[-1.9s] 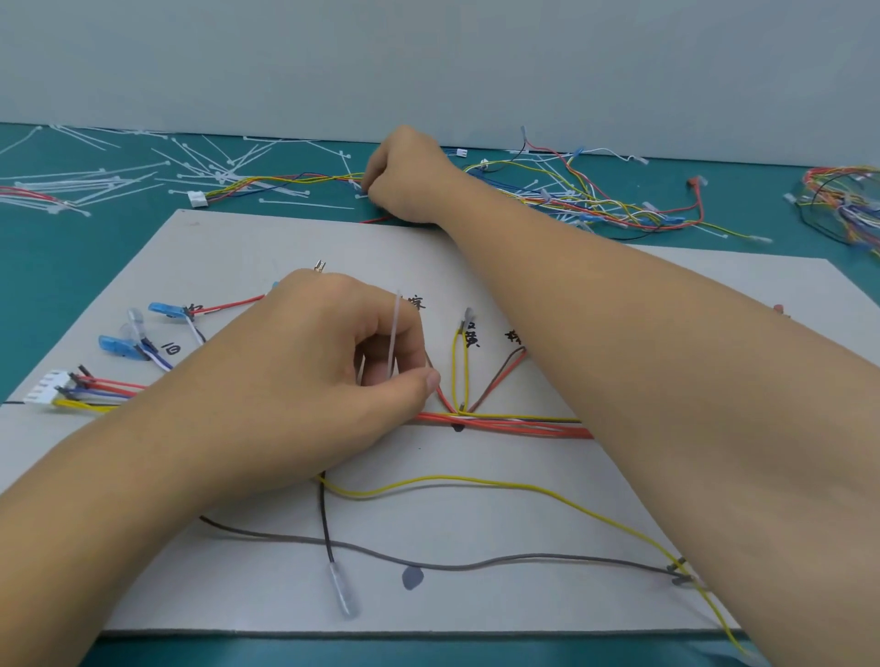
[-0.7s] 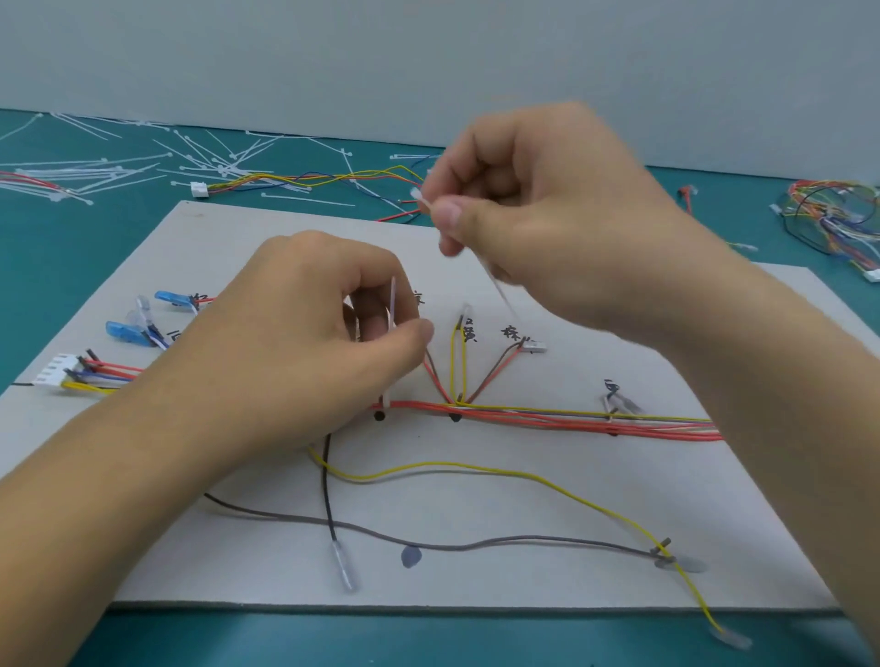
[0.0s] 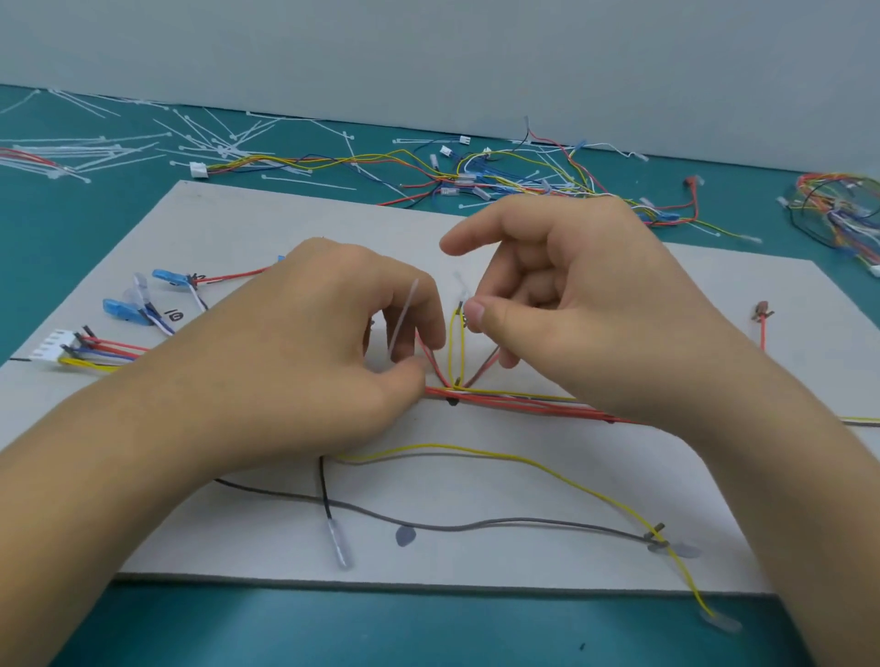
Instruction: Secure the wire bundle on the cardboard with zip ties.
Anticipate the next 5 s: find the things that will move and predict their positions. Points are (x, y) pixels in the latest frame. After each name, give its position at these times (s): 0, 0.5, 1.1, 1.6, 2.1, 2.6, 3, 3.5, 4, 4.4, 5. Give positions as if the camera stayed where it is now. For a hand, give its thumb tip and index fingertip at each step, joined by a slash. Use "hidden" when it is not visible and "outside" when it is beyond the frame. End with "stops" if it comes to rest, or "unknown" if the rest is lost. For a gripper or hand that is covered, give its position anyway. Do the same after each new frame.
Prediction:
white zip tie: (465, 293) (498, 306) (497, 304) (479, 291) (465, 319) (463, 317) (464, 311) (480, 289) (479, 288) (506, 279) (466, 338)
white zip tie: (403, 318) (387, 321) (396, 336) (388, 317) stops
left hand: (421, 368)/(443, 361) (359, 272)/(393, 277) (399, 397)/(409, 382) (447, 358)/(444, 331) (472, 336)/(449, 355) (464, 342)/(444, 360) (465, 328)/(451, 336) (447, 368)/(437, 374) (437, 390)/(429, 398) (436, 383)/(426, 384) (436, 392)/(434, 388)
right hand: (475, 302)/(449, 258) (493, 271)/(496, 238) (492, 274)/(484, 241) (475, 286)/(479, 242) (480, 273)/(475, 237) (481, 276)/(491, 250) (481, 272)/(493, 254) (491, 257)/(501, 241) (497, 255)/(502, 241) (526, 244)/(530, 228) (473, 301)/(475, 295)

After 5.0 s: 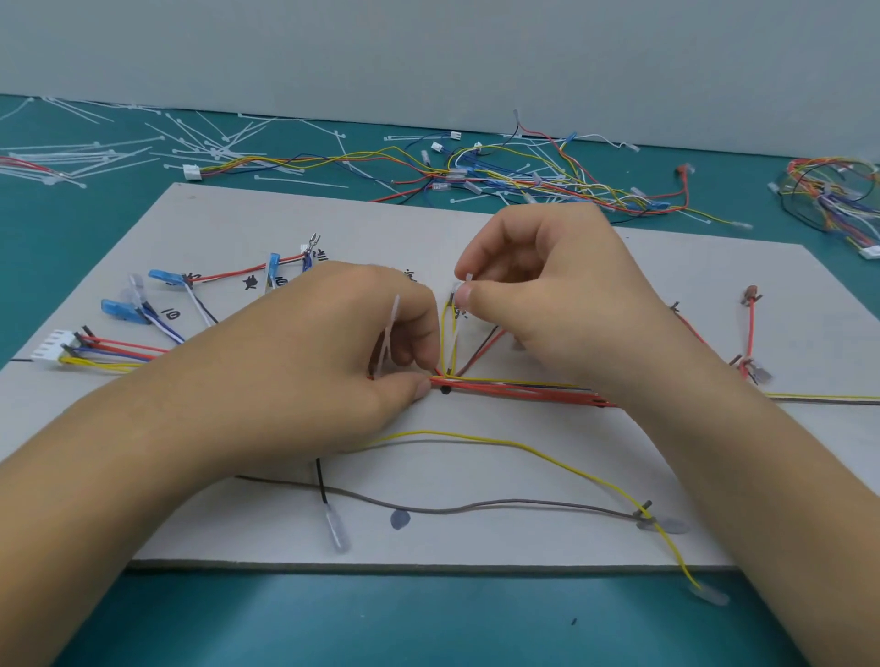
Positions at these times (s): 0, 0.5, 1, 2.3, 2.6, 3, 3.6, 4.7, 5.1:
white zip tie: (458, 327) (456, 342) (455, 344) (427, 373) (414, 374) (415, 378) stops
left hand: (428, 380)/(426, 376) (473, 423)/(443, 413) (455, 401)/(434, 419) (448, 325)/(468, 326) (442, 322)/(437, 306) (440, 330)/(432, 315) (444, 328)/(426, 319) (438, 326)/(419, 320) (451, 336)/(445, 325)
right hand: (464, 291)/(465, 285) (462, 303)/(457, 293) (459, 305)/(452, 295) (458, 356)/(455, 350) (467, 352)/(458, 352) (460, 347)/(454, 345) (457, 351)/(451, 349) (455, 344)/(443, 342) (452, 344)/(453, 346)

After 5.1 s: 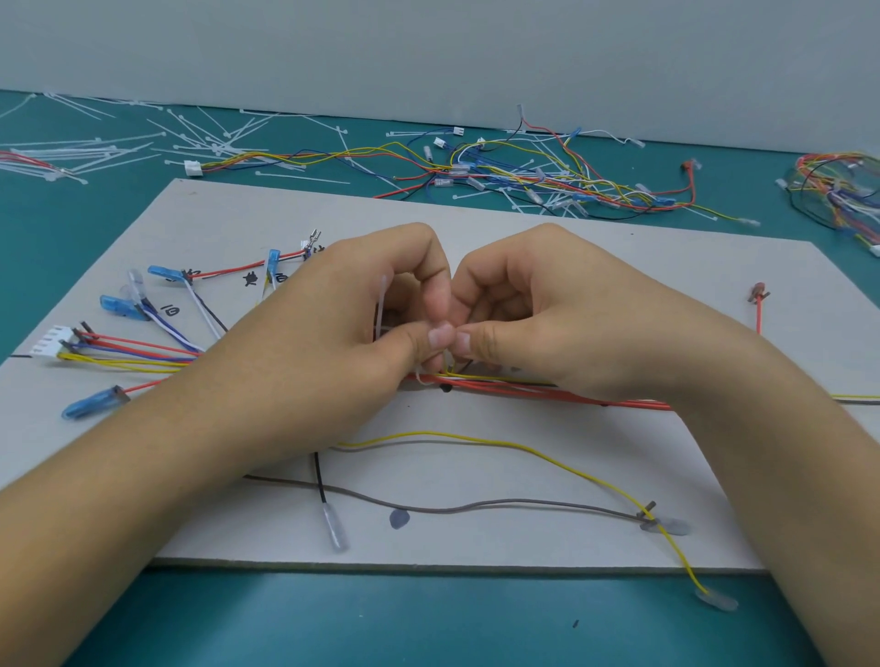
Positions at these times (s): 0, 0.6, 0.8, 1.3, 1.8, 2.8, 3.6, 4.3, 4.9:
white zip tie: (422, 374) (437, 363) (442, 331) (453, 332) (452, 337) (458, 330) (459, 328) (454, 347) (453, 336)
left hand: (452, 333)/(446, 322) (452, 344)/(439, 327) (462, 337)/(440, 320) (451, 336)/(445, 352) (442, 342)/(445, 348) (449, 359)/(447, 367) (437, 362)/(437, 372) stops
right hand: (454, 342)/(455, 344) (462, 348)/(460, 351) (460, 341)/(462, 344) (473, 334)/(462, 345) (468, 320)/(462, 330) (482, 278)/(483, 288) (493, 257)/(492, 266) (474, 316)/(475, 335) (477, 303)/(485, 321)

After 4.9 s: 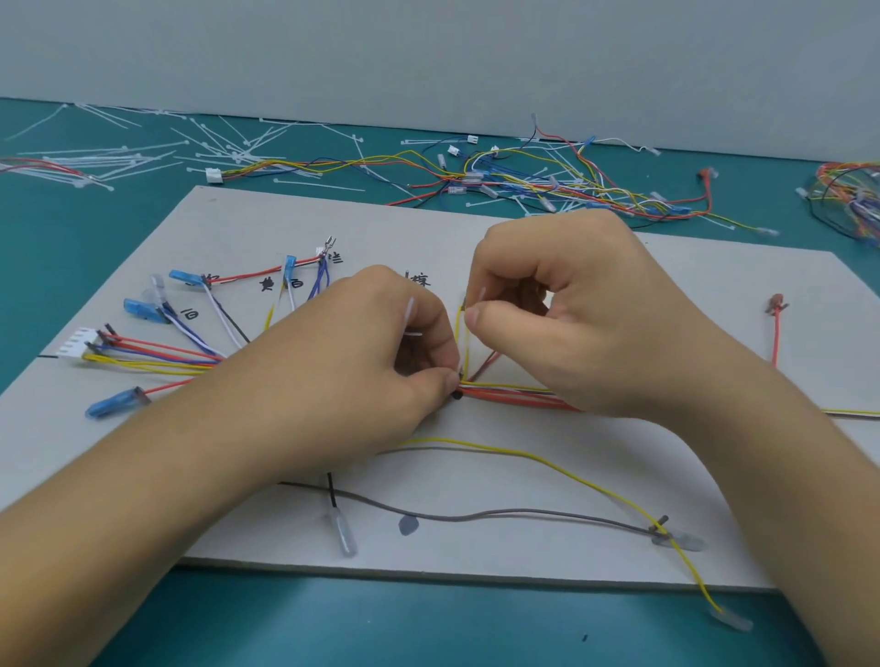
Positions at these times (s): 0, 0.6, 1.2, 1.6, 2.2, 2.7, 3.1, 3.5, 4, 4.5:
white zip tie: (463, 344) (472, 342) (473, 333) (434, 332) (434, 332) (427, 332) (387, 306) (367, 323) (381, 314) (381, 314)
white zip tie: hidden hidden hidden hidden hidden hidden hidden hidden (499, 205) (518, 204)
multicolored wire bundle: (465, 389) (476, 392) (488, 392) (457, 404) (459, 405) (451, 398) (414, 365) (393, 391) stops
white cardboard wiring board: (478, 377) (478, 377) (478, 377) (478, 377) (471, 387) (461, 381) (427, 351) (408, 375) (435, 376) (435, 376)
left hand: (452, 368)/(442, 381) (454, 371)/(448, 383) (460, 373)/(458, 387) (424, 385)/(421, 391) (422, 391)/(418, 387) (416, 382)/(416, 379) (382, 357)/(392, 349) (360, 381)/(381, 376) (429, 344)/(397, 362) (432, 349)/(404, 361)
right hand: (488, 311)/(496, 329) (600, 387)/(624, 376) (617, 389)/(562, 375) (576, 369)/(571, 357) (576, 421)/(576, 401) (585, 410)/(586, 408) (558, 384)/(550, 384) (545, 403)/(544, 404) (527, 196)/(512, 185) (529, 202)/(519, 203)

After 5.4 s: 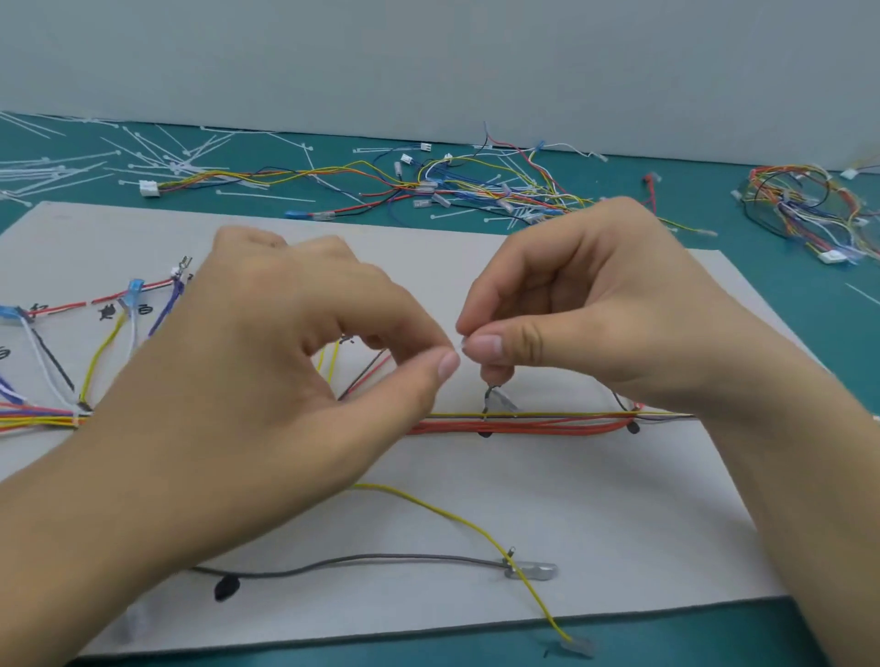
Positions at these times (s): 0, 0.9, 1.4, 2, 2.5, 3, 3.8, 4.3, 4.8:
white zip tie: (463, 344) (465, 365) (458, 384) (485, 329) (466, 374) (472, 379) (478, 380) (475, 373) (475, 387)
multicolored wire bundle: (419, 425) (419, 425) (419, 425) (400, 422) (415, 422) (246, 425) stops
left hand: (452, 355)/(443, 323) (460, 381)/(458, 404) (468, 377)/(464, 394) (470, 425)/(459, 434) (467, 418)/(451, 416) (478, 411)/(493, 391) (533, 490)/(504, 463) (523, 476)/(501, 461) (528, 431)/(497, 447)
right hand: (481, 350)/(481, 334) (484, 350)/(459, 292) (486, 352)/(481, 308) (492, 278)/(503, 259) (461, 337)/(462, 320) (470, 334)/(475, 326) (465, 337)/(471, 334) stops

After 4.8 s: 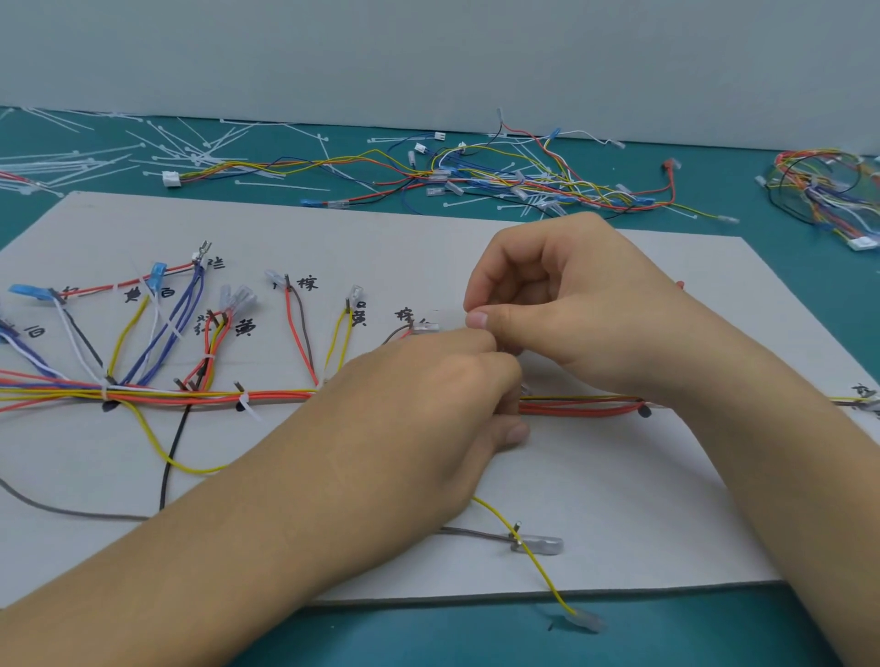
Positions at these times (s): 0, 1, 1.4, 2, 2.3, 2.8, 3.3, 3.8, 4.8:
white zip tie: (485, 368) (484, 398) (471, 401) (469, 403) (468, 404) (467, 404) (468, 407) (465, 408) (486, 366)
left hand: (536, 409)/(506, 426) (502, 373)/(496, 374) (486, 364)/(473, 350) (484, 360)/(471, 353) (477, 359)/(461, 354) (489, 364)/(466, 351) stops
right hand: (478, 321)/(480, 317) (510, 353)/(499, 345) (513, 364)/(501, 358) (504, 357)/(498, 355) (499, 365)/(493, 361) (504, 368)/(494, 364) (500, 369)/(492, 363) (500, 375)/(490, 371) (507, 363)/(489, 346)

